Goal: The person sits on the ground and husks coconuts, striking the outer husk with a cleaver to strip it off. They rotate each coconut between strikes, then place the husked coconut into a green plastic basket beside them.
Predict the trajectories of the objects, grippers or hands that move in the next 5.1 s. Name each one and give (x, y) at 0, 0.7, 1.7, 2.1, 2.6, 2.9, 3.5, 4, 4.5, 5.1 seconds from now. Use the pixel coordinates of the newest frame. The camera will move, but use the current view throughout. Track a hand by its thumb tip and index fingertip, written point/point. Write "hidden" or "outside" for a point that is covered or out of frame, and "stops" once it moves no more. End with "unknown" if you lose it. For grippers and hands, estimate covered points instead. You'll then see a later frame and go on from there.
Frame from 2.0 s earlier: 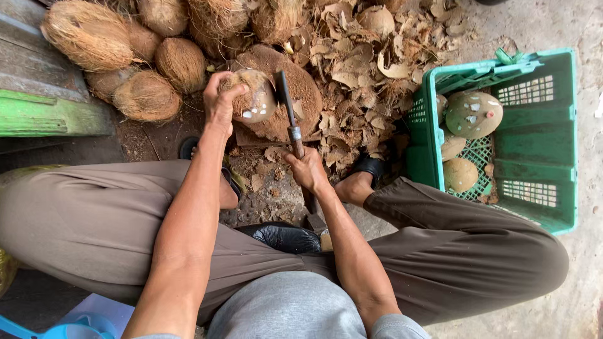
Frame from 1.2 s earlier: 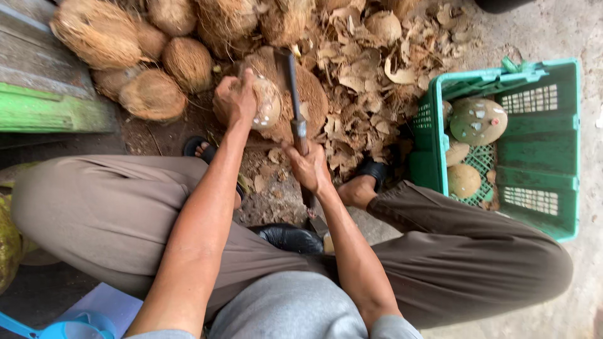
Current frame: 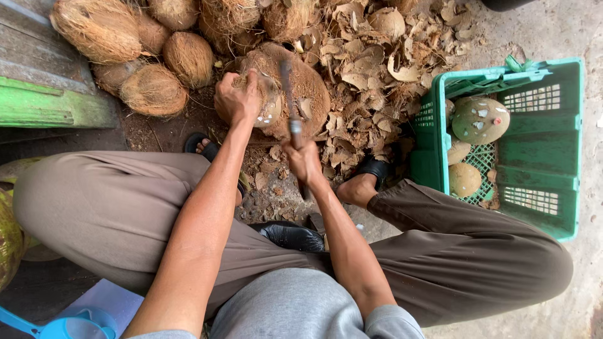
cleaver with wooden handle: (295, 126) (299, 124) (292, 133) (299, 128) (306, 114) (299, 122) (306, 109) (292, 126) (308, 115) (294, 125)
left hand: (252, 73)/(243, 82) (240, 80)/(238, 81) (242, 81)/(237, 78) (236, 76)/(239, 81) (246, 70)/(240, 76) (247, 70)/(246, 79) (246, 68)/(244, 78) (250, 67)/(245, 75) (246, 71)/(246, 83) (250, 69)/(243, 75)
right hand: (287, 139)/(290, 152) (286, 138)/(294, 154) (282, 150)/(282, 158) (287, 143)/(294, 157) (293, 136)/(303, 152) (287, 140)/(295, 154) (287, 131)/(293, 148) (284, 136)/(291, 149) (292, 133)/(299, 149) (284, 140)/(294, 154)

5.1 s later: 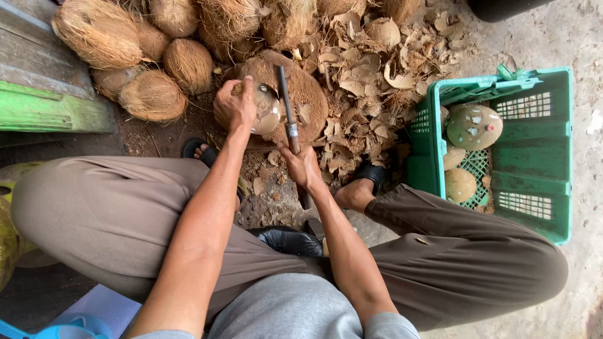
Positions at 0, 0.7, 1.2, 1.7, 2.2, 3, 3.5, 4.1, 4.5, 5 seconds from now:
cleaver with wooden handle: (292, 131) (298, 135) (306, 120) (290, 138) (290, 139) (313, 120) (308, 123) (286, 138) (303, 129) (296, 141)
left hand: (249, 76)/(241, 82) (245, 77)/(239, 88) (248, 78)/(239, 83) (247, 79)/(237, 84) (246, 78)/(240, 89) (247, 79)/(240, 92) (239, 77)/(238, 91) (240, 74)/(240, 92) (246, 78)/(243, 91) (256, 78)/(236, 96)
right hand: (282, 146)/(292, 160) (290, 149)/(294, 158) (293, 141)/(299, 149) (285, 153)/(284, 161) (283, 157)/(285, 165) (295, 141)/(296, 152) (295, 142)/(298, 154) (288, 147)/(291, 160) (291, 145)/(294, 156) (288, 154)/(295, 157)

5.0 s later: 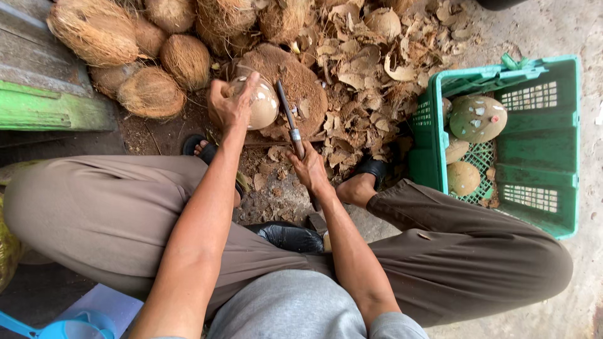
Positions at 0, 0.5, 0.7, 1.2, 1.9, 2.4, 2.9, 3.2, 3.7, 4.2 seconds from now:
cleaver with wooden handle: (296, 137) (311, 115) (303, 118) (321, 105) (293, 122) (300, 113) (301, 121) (290, 126) (293, 135) (291, 134)
left hand: (254, 73)/(235, 91) (243, 67)/(241, 79) (245, 65)/(248, 80) (248, 66)/(247, 80) (237, 64)/(239, 75) (240, 71)/(243, 84) (241, 74)/(242, 83) (239, 78)/(240, 84) (241, 81)/(242, 82) (239, 84)/(239, 86)
right hand: (288, 149)/(296, 152) (295, 132)/(300, 144) (290, 136)/(299, 150) (298, 127)/(299, 143) (280, 136)/(293, 151) (284, 135)/(291, 150) (285, 132)/(291, 148) (281, 146)/(285, 158) (281, 146)/(284, 153) (279, 149)/(284, 162)

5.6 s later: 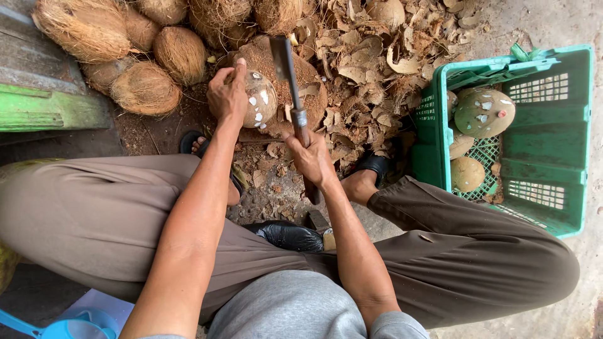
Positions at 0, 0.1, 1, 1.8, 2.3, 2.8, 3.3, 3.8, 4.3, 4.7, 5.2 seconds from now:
cleaver with wooden handle: (299, 117) (306, 109) (297, 120) (289, 122) (303, 114) (294, 118) (292, 125) (288, 124) (293, 119) (283, 133) (324, 116)
left hand: (238, 62)/(238, 75) (239, 63)/(237, 74) (244, 63)/(243, 76) (250, 65)/(246, 76) (253, 66)/(248, 71) (238, 65)/(236, 71) (240, 65)/(239, 67) (236, 70)/(235, 75) (232, 71)/(230, 75) (231, 70)/(225, 73) (248, 85)/(234, 74)
right hand: (288, 137)/(299, 152) (291, 132)/(299, 148) (282, 132)/(288, 145) (281, 134)/(290, 149) (288, 134)/(295, 146) (282, 136)/(291, 150) (282, 138)/(289, 152) (276, 138)/(286, 153) (284, 139)/(291, 152) (271, 150)/(280, 160) (307, 129)/(308, 137)

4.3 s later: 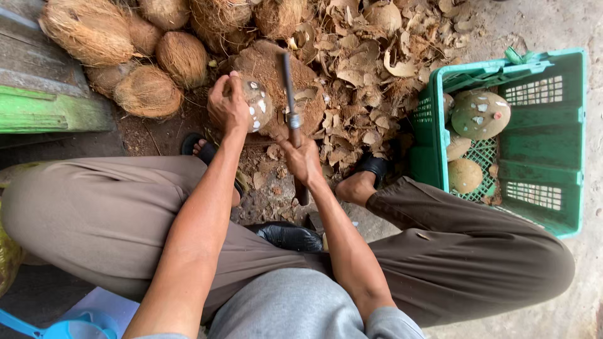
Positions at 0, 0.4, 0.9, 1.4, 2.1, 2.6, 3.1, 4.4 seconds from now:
cleaver with wooden handle: (293, 121) (283, 136) (323, 118) (292, 131) (296, 115) (296, 108) (296, 118) (290, 122)
left hand: (233, 75)/(230, 79) (231, 74)/(226, 76) (249, 88)/(235, 78) (249, 80)/(219, 93) (233, 67)/(233, 74) (236, 68)/(230, 76) (234, 70)/(237, 79) (240, 72)/(234, 77)
right hand: (284, 141)/(291, 154) (271, 152)/(280, 162) (306, 131)/(307, 139) (283, 146)/(292, 152) (283, 131)/(292, 144) (278, 130)/(284, 141) (281, 129)/(286, 142) (282, 141)/(295, 150)

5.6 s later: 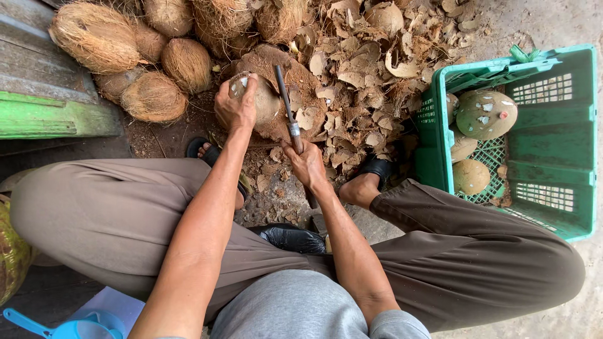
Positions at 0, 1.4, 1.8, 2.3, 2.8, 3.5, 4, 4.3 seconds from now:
cleaver with wooden handle: (294, 130) (303, 123) (309, 116) (310, 115) (307, 124) (308, 116) (301, 125) (306, 118)
left hand: (254, 76)/(227, 80) (244, 88)/(230, 86) (245, 91)/(229, 88) (243, 91)/(229, 90) (248, 90)/(236, 77) (255, 74)/(248, 78) (252, 75)/(247, 78) (249, 75)/(249, 83)
right hand: (285, 143)/(294, 157) (286, 139)/(286, 146) (290, 134)/(294, 147) (292, 135)/(295, 150) (296, 137)/(303, 145) (295, 137)/(297, 143) (291, 135)/(292, 147) (291, 137)/(292, 147)

